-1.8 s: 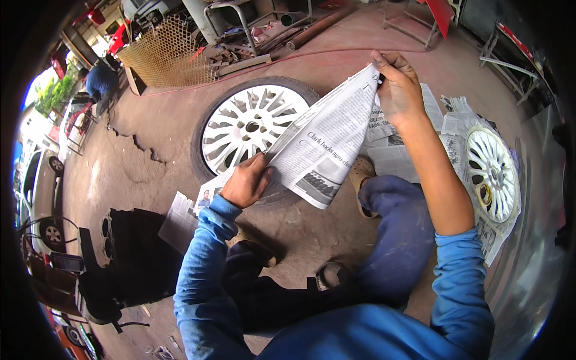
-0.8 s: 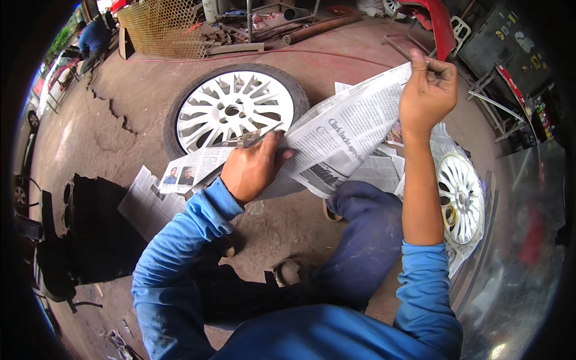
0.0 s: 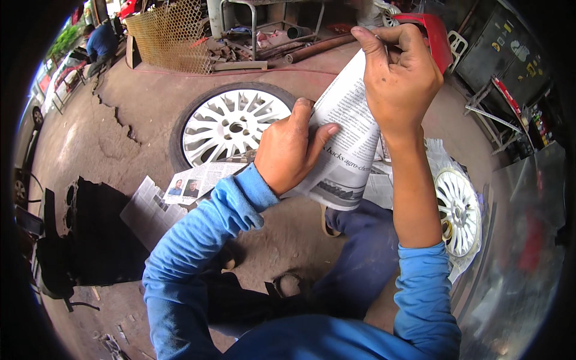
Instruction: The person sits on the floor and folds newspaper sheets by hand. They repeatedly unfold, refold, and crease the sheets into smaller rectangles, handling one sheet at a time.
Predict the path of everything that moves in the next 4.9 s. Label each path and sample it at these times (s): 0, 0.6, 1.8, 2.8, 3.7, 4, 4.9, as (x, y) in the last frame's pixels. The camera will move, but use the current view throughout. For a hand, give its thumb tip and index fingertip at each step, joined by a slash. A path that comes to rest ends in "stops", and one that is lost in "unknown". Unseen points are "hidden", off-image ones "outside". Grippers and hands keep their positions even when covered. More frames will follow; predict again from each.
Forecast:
newspaper sheet with building photo: (342, 144) (337, 130) (286, 130) (247, 130) (281, 127) (284, 134) (293, 153)
left hand: (334, 131)/(310, 116) (308, 100)/(298, 105) (274, 89)/(270, 68) (206, 94)/(205, 87) (259, 105)/(253, 81) (265, 110)/(261, 82) (282, 113)/(275, 107)
right hand: (355, 30)/(374, 38) (333, 41)/(347, 38) (313, 121)/(315, 105) (326, 149)/(328, 144) (306, 132)/(308, 128) (312, 124)/(315, 122) (316, 103)/(316, 104)

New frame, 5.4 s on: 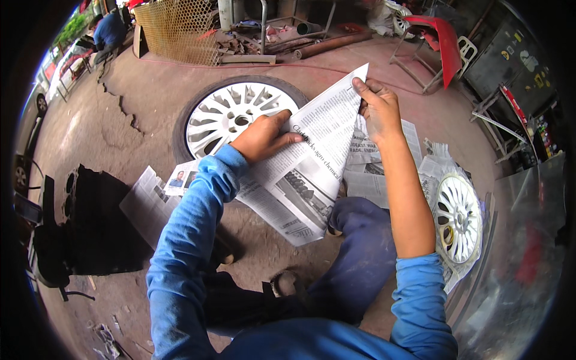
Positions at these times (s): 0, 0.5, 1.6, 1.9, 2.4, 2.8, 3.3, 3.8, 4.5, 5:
newspaper sheet with building photo: (304, 164) (300, 177) (286, 128) (284, 121) (276, 111) (271, 110) (285, 101) (283, 152) (277, 155) (259, 148)
left hand: (302, 138)/(289, 126) (298, 153)/(288, 132) (258, 92)/(261, 84) (244, 82)/(249, 78) (224, 75)/(230, 71) (212, 74)/(219, 70) (246, 110)/(249, 96) (183, 72)/(190, 63) (258, 75)/(269, 70) (205, 58)/(204, 53)
right hand: (354, 81)/(351, 85) (358, 81)/(349, 87) (317, 114)/(322, 112) (319, 121)/(322, 119) (328, 122)/(333, 118) (339, 121)/(340, 119) (367, 112)/(365, 110) (362, 137)/(362, 134) (286, 130)/(291, 131) (291, 158)/(289, 149)

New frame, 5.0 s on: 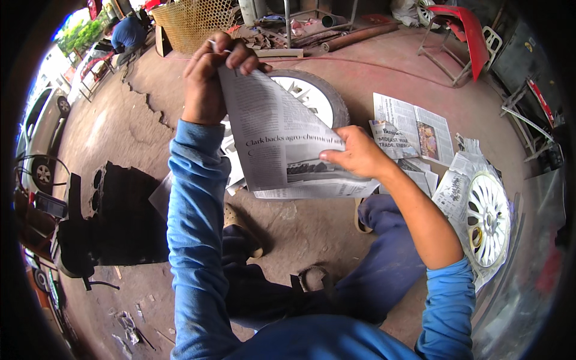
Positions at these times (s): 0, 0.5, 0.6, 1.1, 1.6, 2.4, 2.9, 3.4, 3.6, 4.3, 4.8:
newspaper sheet with building photo: (288, 146) (285, 146) (283, 142) (273, 86) (276, 146) (324, 153) (323, 146) (301, 166) (302, 169) (315, 181) (316, 180)
left hand: (225, 57)/(225, 52) (217, 69)/(217, 46) (203, 69)/(201, 48) (149, 85)/(146, 76) (167, 77)/(162, 73) (288, 38)/(306, 38) (310, 41)/(322, 47) (349, 99)/(346, 95) (356, 112)/(345, 101) (366, 122)/(360, 128) (338, 125)/(352, 121)
right hand: (321, 155)/(319, 145) (341, 160)/(337, 145) (349, 161)/(346, 144) (384, 123)/(375, 95) (370, 148)/(350, 146) (312, 142)/(322, 132) (309, 147)/(331, 123) (358, 94)/(363, 81) (358, 98)/(359, 87) (363, 96)/(360, 98) (346, 91)/(347, 98)

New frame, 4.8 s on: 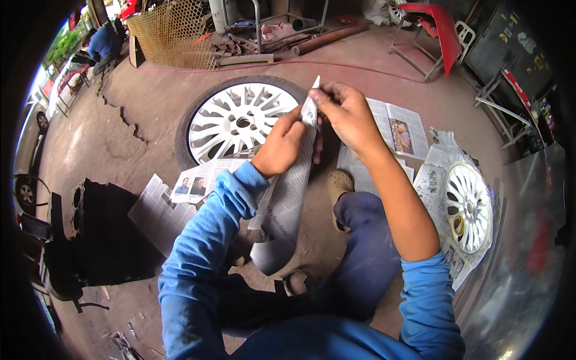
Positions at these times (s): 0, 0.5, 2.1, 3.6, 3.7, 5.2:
newspaper sheet with building photo: (288, 184) (315, 192) (313, 150) (329, 136) (329, 137) (326, 192)
left hand: (306, 128)/(320, 123) (325, 147)/(331, 132) (298, 104)/(290, 109) (321, 141)/(308, 134) (324, 133)/(310, 128) (336, 155)/(324, 156)
right hand: (313, 93)/(314, 100) (338, 76)/(341, 83) (308, 97)/(319, 97) (346, 84)/(343, 89) (333, 88)/(331, 92) (352, 72)/(354, 91)

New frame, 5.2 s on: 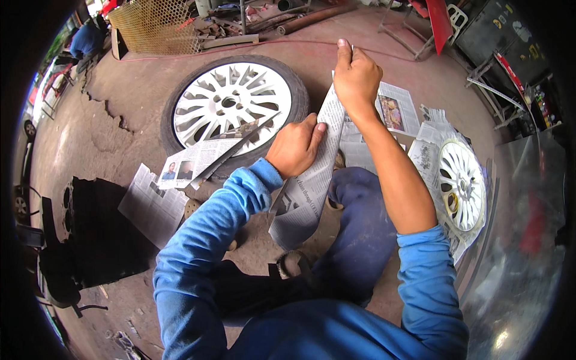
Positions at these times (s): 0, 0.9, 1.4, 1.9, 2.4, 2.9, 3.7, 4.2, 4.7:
newspaper sheet with building photo: (317, 166) (317, 145) (318, 145) (301, 129) (285, 115) (281, 102) (298, 125) (261, 140) (248, 138)
left hand: (326, 127)/(313, 130) (313, 105)/(305, 107) (308, 95)/(300, 98) (266, 62)/(267, 59) (250, 57)/(252, 57) (253, 64)/(255, 63) (256, 70)/(261, 73) (177, 62)/(186, 61) (149, 70)/(156, 66)
right hand: (340, 42)/(343, 62) (322, 40)/(319, 66) (319, 42)/(319, 66) (292, 63)/(303, 80) (288, 78)/(295, 90) (298, 93)/(303, 93) (318, 119)/(321, 121) (305, 144)/(305, 140) (304, 143)/(301, 135)

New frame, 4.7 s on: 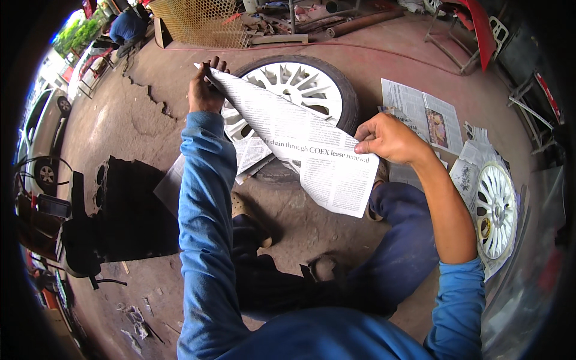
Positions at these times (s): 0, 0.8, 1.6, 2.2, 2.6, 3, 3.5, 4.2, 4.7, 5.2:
newspaper sheet with building photo: (301, 142) (296, 163) (325, 182) (328, 161) (332, 152) (376, 140) (350, 140) (306, 76) (351, 60) (380, 89)
newspaper sheet with portrait photos: (252, 155) (252, 155) (252, 155) (252, 155) (252, 155) (241, 158) (260, 135) (271, 123) (345, 140) (334, 113)
left hand: (200, 62)/(208, 59) (185, 87)/(198, 91) (277, 55)/(284, 68) (308, 59)/(315, 68) (331, 75)/(330, 75) (297, 144)/(289, 116) (244, 129)/(245, 127) (256, 80)/(254, 63) (349, 120)/(342, 68) (258, 58)/(267, 64)
right hand: (358, 154)/(355, 145) (352, 185)/(351, 179) (307, 119)/(311, 121) (319, 103)/(324, 105) (325, 108)/(329, 108) (375, 102)/(379, 105) (344, 101)/(343, 105) (307, 75)/(306, 75) (357, 72)/(350, 70) (381, 90)/(380, 74)

